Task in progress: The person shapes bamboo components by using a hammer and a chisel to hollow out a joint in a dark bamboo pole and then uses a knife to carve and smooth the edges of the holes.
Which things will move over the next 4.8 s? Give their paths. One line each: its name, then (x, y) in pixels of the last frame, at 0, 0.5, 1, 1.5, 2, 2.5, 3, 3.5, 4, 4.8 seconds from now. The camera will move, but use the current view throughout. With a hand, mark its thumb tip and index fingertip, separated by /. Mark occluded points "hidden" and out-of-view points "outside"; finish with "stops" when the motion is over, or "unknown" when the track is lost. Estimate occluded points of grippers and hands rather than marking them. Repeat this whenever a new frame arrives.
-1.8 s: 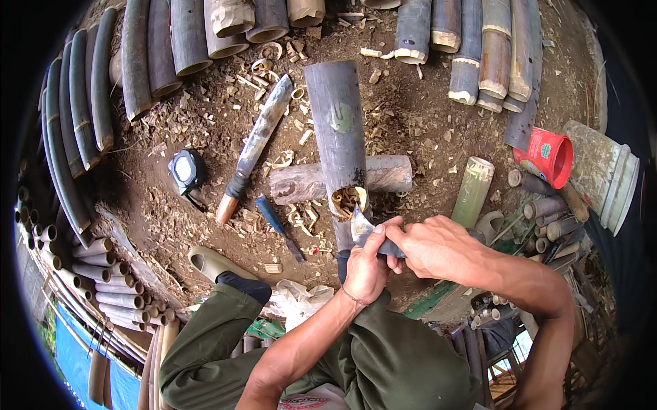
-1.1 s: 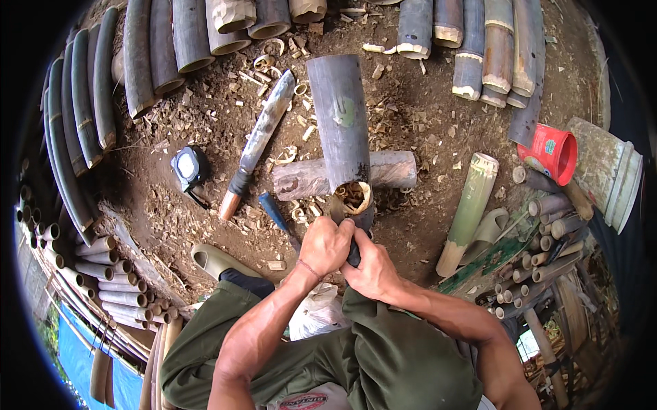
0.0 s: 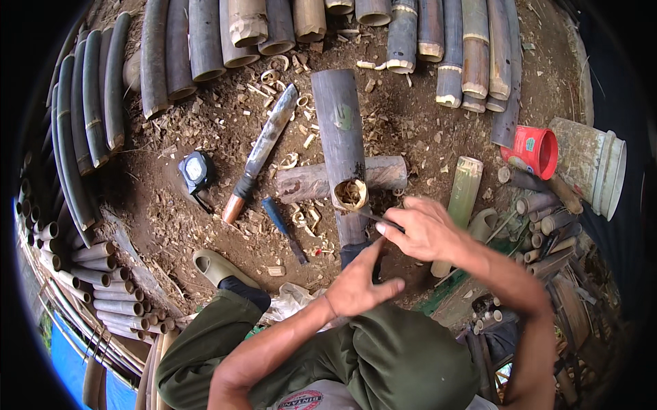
curved carving knife with dark handle: (395, 225) (314, 239) (360, 248) (324, 246) (330, 246) (368, 244) (336, 250) (340, 248) (396, 241) (373, 236)
left hand: (394, 275)/(382, 236) (280, 258)/(285, 239) (360, 283)/(349, 246) (285, 268)/(293, 247) (296, 267)/(299, 253) (363, 283)/(353, 262) (311, 283)/(310, 260) (317, 284)/(314, 262) (393, 281)/(386, 248) (370, 225)/(380, 246)
right hand: (381, 227)/(394, 225) (335, 230)/(318, 233) (356, 232)/(355, 234) (337, 236)/(323, 237) (343, 237)/(330, 237) (363, 234)/(359, 239) (345, 238)/(335, 239) (346, 238)/(337, 239) (378, 252)/(381, 240) (379, 251)/(370, 229)

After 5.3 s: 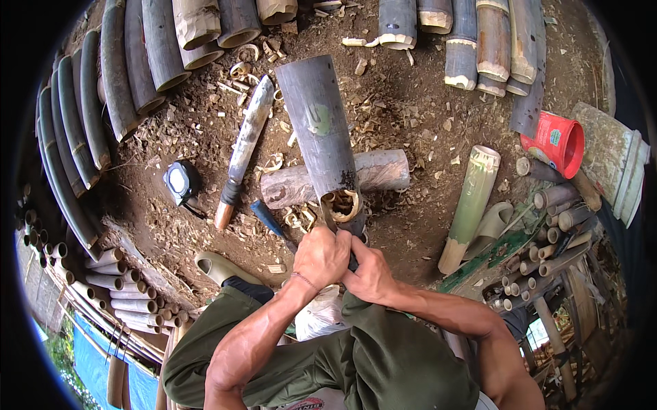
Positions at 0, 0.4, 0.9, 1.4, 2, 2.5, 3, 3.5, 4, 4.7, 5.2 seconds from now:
curved carving knife with dark handle: (343, 246) (386, 237) (367, 248) (346, 252) (384, 209) (392, 205) (428, 272) (401, 202) (413, 205) (430, 186) (376, 279)
left hand: (343, 237)/(336, 247) (378, 220)/(401, 214) (358, 230)/(371, 248) (345, 234)/(338, 241) (351, 199)/(380, 191) (381, 258)/(386, 231) (411, 316)/(393, 274) (359, 223)/(327, 198) (367, 218)/(338, 193) (362, 221)/(344, 191) (360, 225)/(351, 195)
right hand: (339, 266)/(341, 235) (401, 250)/(404, 231) (364, 262)/(366, 239) (340, 264)/(343, 235) (386, 227)/(387, 217) (373, 224)/(388, 214) (418, 280)/(411, 265) (381, 208)/(390, 196) (390, 202)/(401, 193) (438, 159)/(436, 160) (367, 301)/(362, 292)

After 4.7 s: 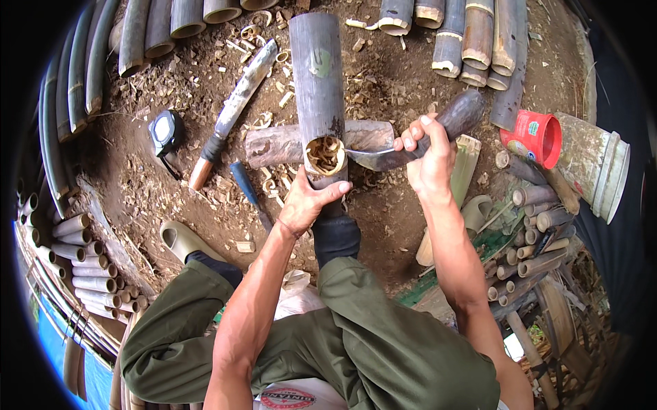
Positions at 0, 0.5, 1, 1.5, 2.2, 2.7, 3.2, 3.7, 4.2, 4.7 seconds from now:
curved carving knife with dark handle: (416, 147) (359, 240) (364, 225) (360, 232) (355, 230) (351, 229) (343, 209) (335, 125) (374, 98) (410, 168)
left hand: (345, 186)/(327, 161) (342, 186)/(333, 164) (354, 178)/(336, 165) (328, 187)/(327, 166) (333, 180)/(328, 168) (331, 178)/(328, 171) (333, 171)/(327, 168) (342, 155)/(335, 162) (327, 197)/(313, 189) outside
right hand: (425, 120)/(423, 122) (347, 267)/(343, 255) (356, 253)/(353, 244) (354, 265)/(348, 254) (354, 263)/(347, 253) (351, 262)/(343, 250) (342, 238)/(335, 233) (366, 127)/(376, 112) (371, 124)/(378, 118) (388, 182)/(411, 157)

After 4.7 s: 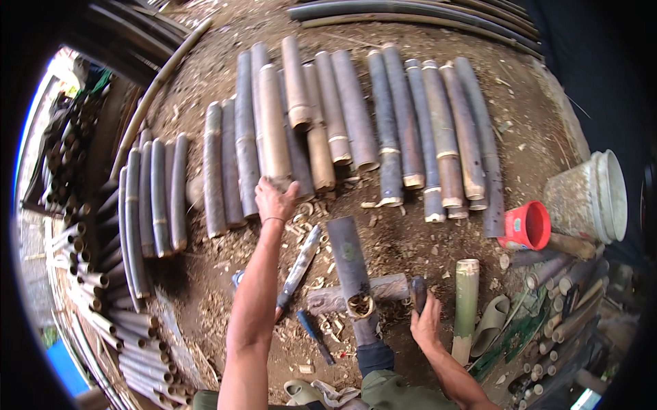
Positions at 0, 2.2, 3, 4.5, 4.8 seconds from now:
curved carving knife with dark handle: (419, 302) (405, 332) stops
brown bamboo tube with trimmed end: (448, 159) (367, 272) (448, 346) (386, 396) (274, 306)
green bamboo piece: (465, 311) (478, 320) hidden (478, 319) (466, 315)
left hand: (296, 185)/(263, 177) outside/(331, 304) outside/(438, 402) outside/(318, 324) (300, 319)/(282, 275)
right hand: (416, 313)/(430, 291) (462, 351)/(471, 334) unknown

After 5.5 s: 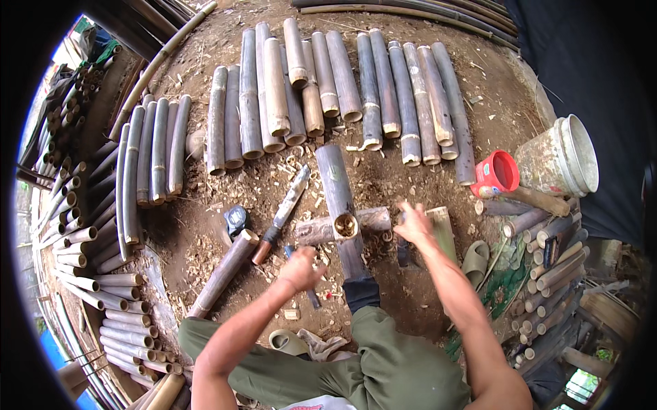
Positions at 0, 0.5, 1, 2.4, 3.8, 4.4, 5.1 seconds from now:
curved carving knife with dark handle: (402, 244) (450, 195) (373, 231) (354, 263) (361, 260) (354, 258) (350, 176)
left hand: (322, 268)/(311, 256) (397, 295)/(392, 287) (367, 238)/(387, 238) (353, 257)/(351, 273) (359, 254)/(367, 273) (357, 253)/(357, 262) (336, 220)/(365, 219)
right hand: (399, 231)/(404, 204) (457, 236)/(452, 217) (391, 247)/(387, 236) (350, 276)/(351, 257) (366, 273)/(365, 259) (357, 275)/(358, 256) (358, 219)/(362, 213)

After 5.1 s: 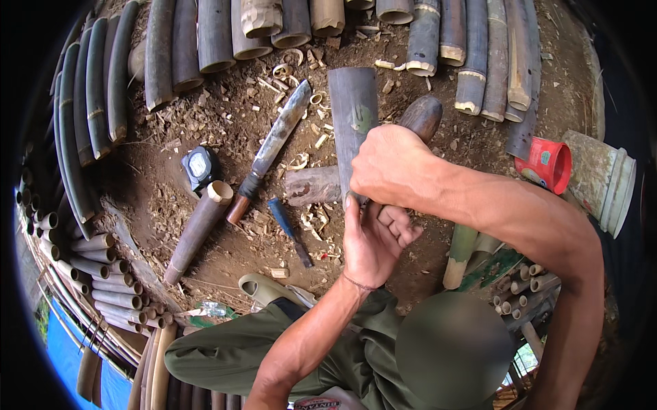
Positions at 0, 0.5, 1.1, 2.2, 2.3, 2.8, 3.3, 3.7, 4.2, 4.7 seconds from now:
curved carving knife with dark handle: (395, 149) (361, 263) (377, 254) (357, 256) (367, 253) (332, 239) (335, 157) (336, 247) (380, 248) (398, 236)
left hand: (350, 197)/(394, 197) (325, 298)/(326, 268) (354, 295)/(352, 271) (339, 294)/(334, 275) (357, 295)/(353, 274) (326, 273)/(318, 258) (347, 170)/(338, 170) (304, 270)/(301, 254) (390, 282)/(375, 268) (394, 227)/(413, 222)
right hand: (383, 194)/(390, 186) (369, 248)/(353, 248) (366, 254)/(364, 253) (356, 244)/(350, 248) (364, 240)/(360, 245) (329, 240)/(326, 244) (377, 197)/(361, 187) (350, 237)/(333, 238) (376, 240)/(376, 240) (417, 251)/(412, 224)

